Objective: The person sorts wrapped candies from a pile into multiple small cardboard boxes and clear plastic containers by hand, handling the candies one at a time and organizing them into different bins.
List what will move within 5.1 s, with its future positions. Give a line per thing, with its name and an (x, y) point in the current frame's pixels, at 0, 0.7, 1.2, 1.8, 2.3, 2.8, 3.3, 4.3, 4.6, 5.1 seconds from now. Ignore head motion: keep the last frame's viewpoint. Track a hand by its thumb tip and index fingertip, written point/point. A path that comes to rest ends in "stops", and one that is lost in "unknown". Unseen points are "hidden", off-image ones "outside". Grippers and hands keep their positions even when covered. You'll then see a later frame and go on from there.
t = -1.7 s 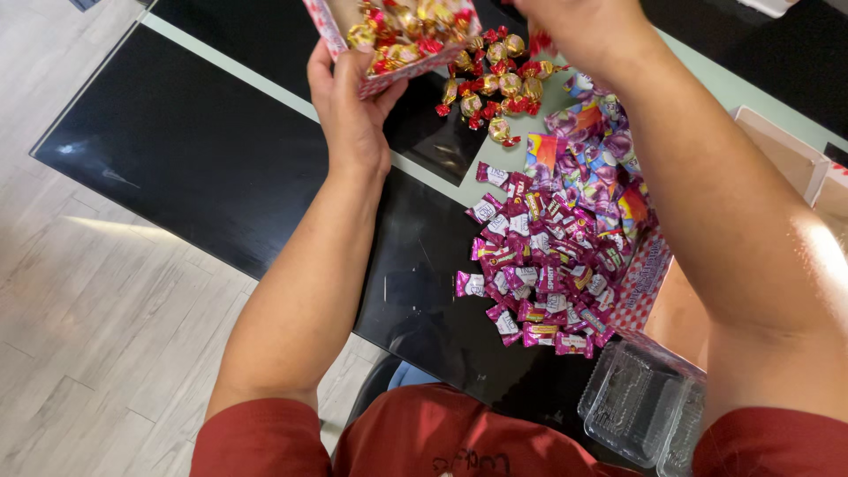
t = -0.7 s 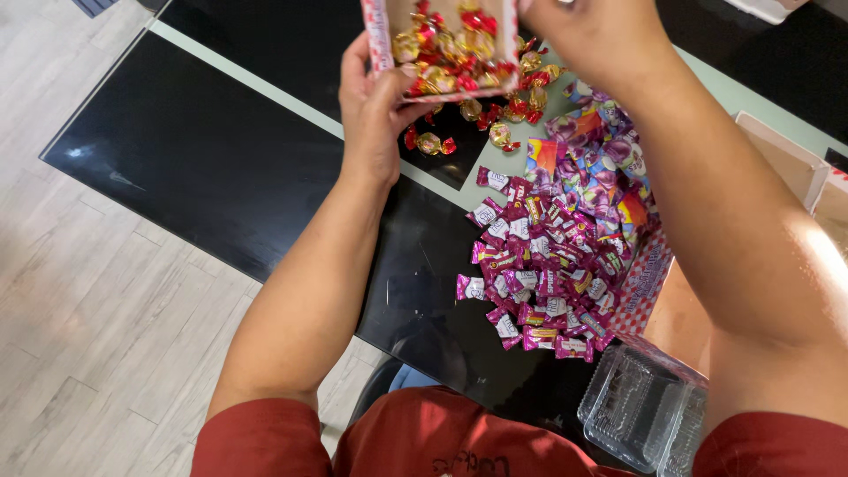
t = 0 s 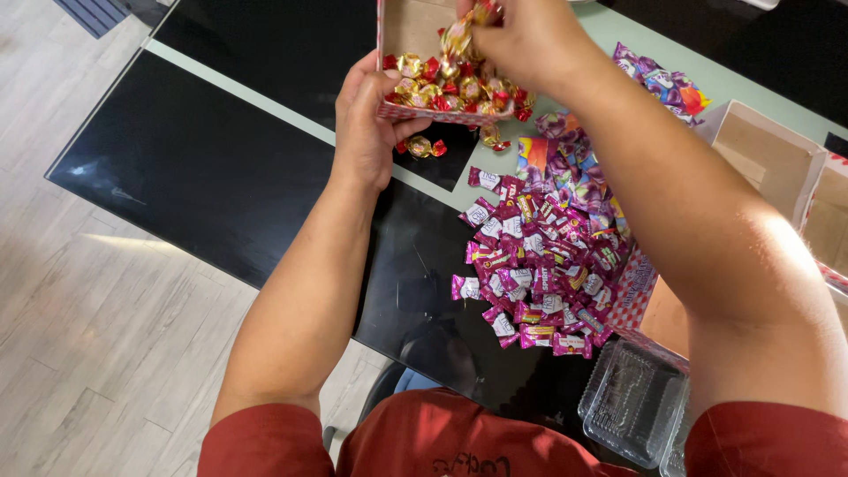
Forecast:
red checkered cardboard box: (444, 56) (399, 42) (454, 59) (353, 34) (379, 37) (433, 56) (383, 37) (411, 48) (439, 56) (375, 37)
handful of gold and red candies: hidden hidden hidden hidden hidden hidden hidden hidden (445, 78) (496, 28)
left hand: (387, 75)/(394, 48) (364, 72)/(347, 36) (389, 92)/(393, 40) (318, 61)/(302, 31) (343, 66)/(323, 30) (381, 82)/(376, 37) (351, 66)/(326, 32) (377, 76)/(353, 32) (396, 79)/(379, 27) (339, 56)/(317, 36)
right hand: (476, 33)/(467, 27) (508, 51)/(509, 17) (452, 83)/(429, 60) (499, 22)/(503, 7) (494, 24)/(506, 10) (480, 87)/(467, 64) (495, 52)/(497, 17) (476, 56)/(460, 25) (462, 79)/(458, 76) (474, 50)/(484, 37)

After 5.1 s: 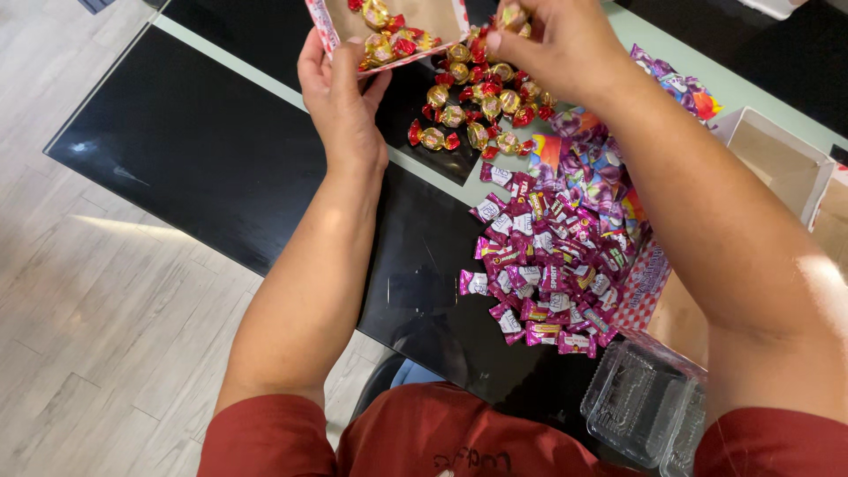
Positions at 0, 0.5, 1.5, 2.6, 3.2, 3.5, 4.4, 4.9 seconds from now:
red checkered cardboard box: (388, 27) (440, 43) (402, 31) (429, 42) (401, 33) (450, 36) (406, 28) (402, 30)
gold and red wrapped candy: hidden hidden hidden (445, 79) (425, 56) (440, 79) (457, 55) (503, 51)
left hand: (352, 45)/(329, 24) (398, 65)/(379, 27) (362, 49)/(344, 28) (383, 55)/(365, 28) (368, 54)/(338, 23) (409, 66)/(381, 17) (371, 44)/(335, 17) (391, 53)/(328, 13)
right hand: (489, 44)/(499, 30) (486, 57)/(487, 14) (523, 25)/(514, 7) (470, 21)/(482, 10) (518, 16)/(524, 16) (448, 95)/(437, 65) (481, 66)/(483, 61) (510, 57)/(514, 34)

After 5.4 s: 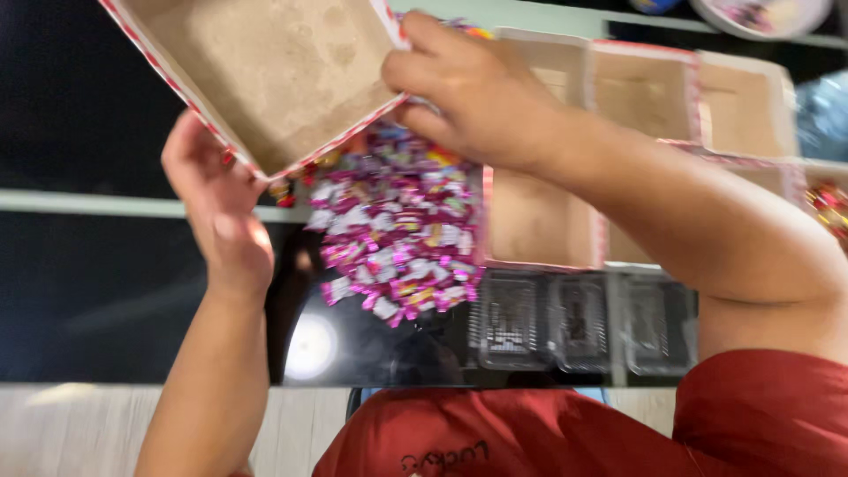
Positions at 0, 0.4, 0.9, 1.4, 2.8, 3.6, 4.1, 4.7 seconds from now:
red checkered cardboard box: (265, 66) outside outside outside hidden hidden hidden hidden
white cardboard box: (825, 205) (825, 205) (825, 205) (842, 267) (303, 118) (190, 103) (270, 109) (193, 104)
left hand: (226, 184)/(196, 119) (447, 273)/(439, 217) (634, 346)/(654, 299) (732, 344)/(740, 308) (268, 158)/(273, 132) (152, 129)/(147, 101) (207, 139)/(236, 126) (145, 129)/(162, 114)
right hand: (413, 116)/(411, 88) (840, 130)/(842, 116) (792, 199)/(798, 178) (797, 260)/(800, 268) (316, 160)/(264, 128) (319, 85)/(315, 66) (272, 138)/(224, 97) (302, 82)/(300, 64)

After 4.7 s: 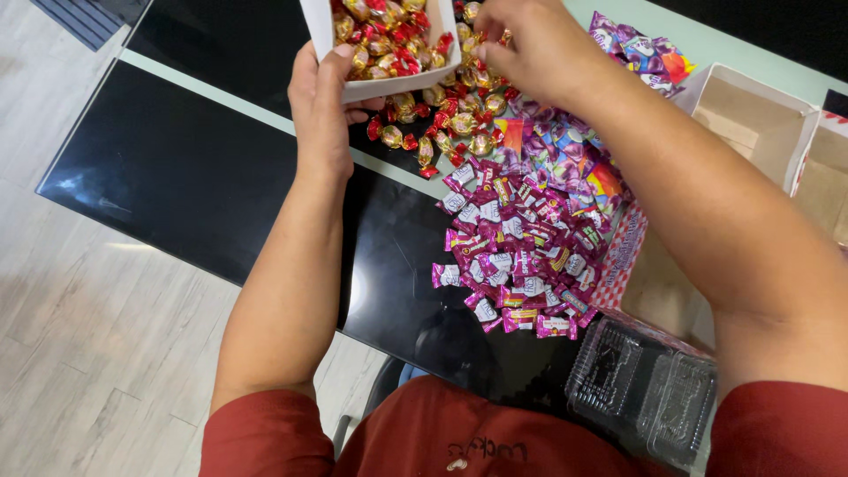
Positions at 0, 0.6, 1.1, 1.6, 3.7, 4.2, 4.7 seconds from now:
white cardboard box: (384, 40) (433, 64) (364, 42) (364, 42) (390, 45) (383, 45) (398, 50)
handful of gold and red candies: hidden (439, 25) (474, 23) (491, 17) hidden hidden hidden
left hand: (341, 49)/(351, 41) (377, 71)/(394, 68) (312, 43)/(331, 43) (313, 46)/(328, 44) (341, 59)/(346, 41) (325, 49)/(340, 42) (356, 56)/(354, 42)
right hand: (481, 49)/(487, 32) (448, 45)/(434, 12) (471, 45)/(485, 44) (478, 49)/(481, 20) (426, 73)/(419, 11) unknown

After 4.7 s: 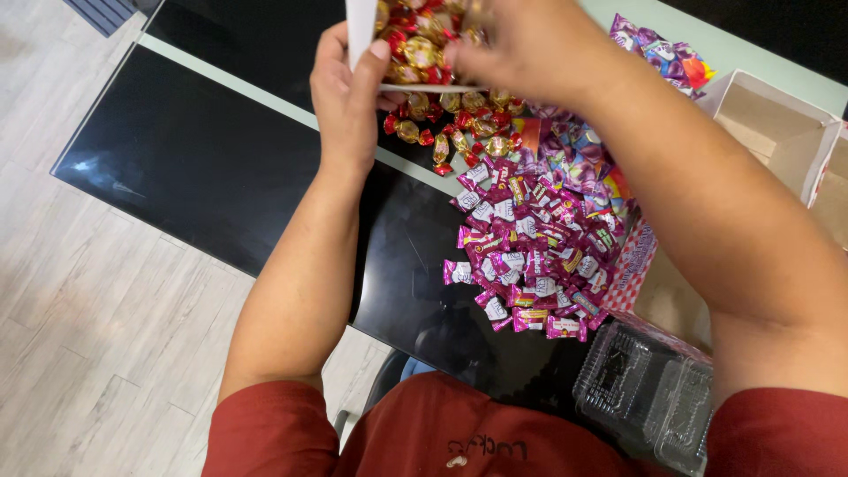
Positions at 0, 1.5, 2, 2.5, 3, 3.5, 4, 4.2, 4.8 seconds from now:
white cardboard box: (417, 40) (408, 39) (438, 45) (384, 28) (374, 29) (416, 37) (431, 37) (431, 36) (398, 33)
left hand: (377, 44)/(374, 29) (362, 36)/(361, 22) (391, 45)/(397, 43) (337, 30)/(336, 28) (328, 31)/(326, 26) (368, 43)/(364, 33) (387, 53)/(378, 29) (398, 53)/(381, 23) (404, 56)/(352, 4)
right hand: (458, 57)/(468, 24) (463, 65)/(471, 26) (458, 70)/(440, 7) (480, 15)/(490, 2) (502, 43)/(501, 16) (465, 36)/(479, 37) (395, 69)/(389, 39) (409, 63)/(412, 52) (449, 59)/(462, 47)

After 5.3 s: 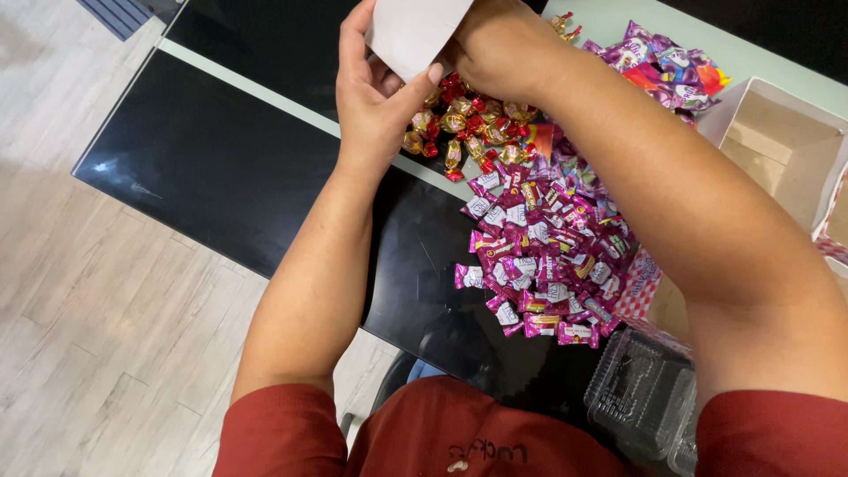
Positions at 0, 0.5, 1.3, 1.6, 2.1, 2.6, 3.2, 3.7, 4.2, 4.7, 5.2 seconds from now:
white cardboard box: (421, 29) (452, 29) (672, 78) outside outside outside hidden hidden hidden hidden hidden
purple wrapped candy: hidden hidden hidden hidden hidden hidden (508, 311) (495, 313) (536, 339) (549, 330) (549, 330)
purple wrapped candy with yellow stripe: hidden hidden hidden hidden hidden hidden hidden hidden hidden (457, 293) (526, 346)
left hand: (436, 71)/outside (440, 75)/(394, 1) (611, 273)/(617, 160) (652, 357)/(693, 295) (673, 400)/(708, 342) (575, 300)/(589, 261) (487, 327)/(500, 290) (481, 323)/(481, 309) (514, 349)/(524, 320) (445, 304)/(448, 285) (511, 356)/(519, 331)
right hand: (444, 53)/(429, 35) (475, 59)/(468, 45) (812, 172)/(847, 150) outside outside outside outside (582, 427)/(608, 423) (595, 461)/(630, 458) (516, 408)/(522, 389) (584, 440)/(613, 439)

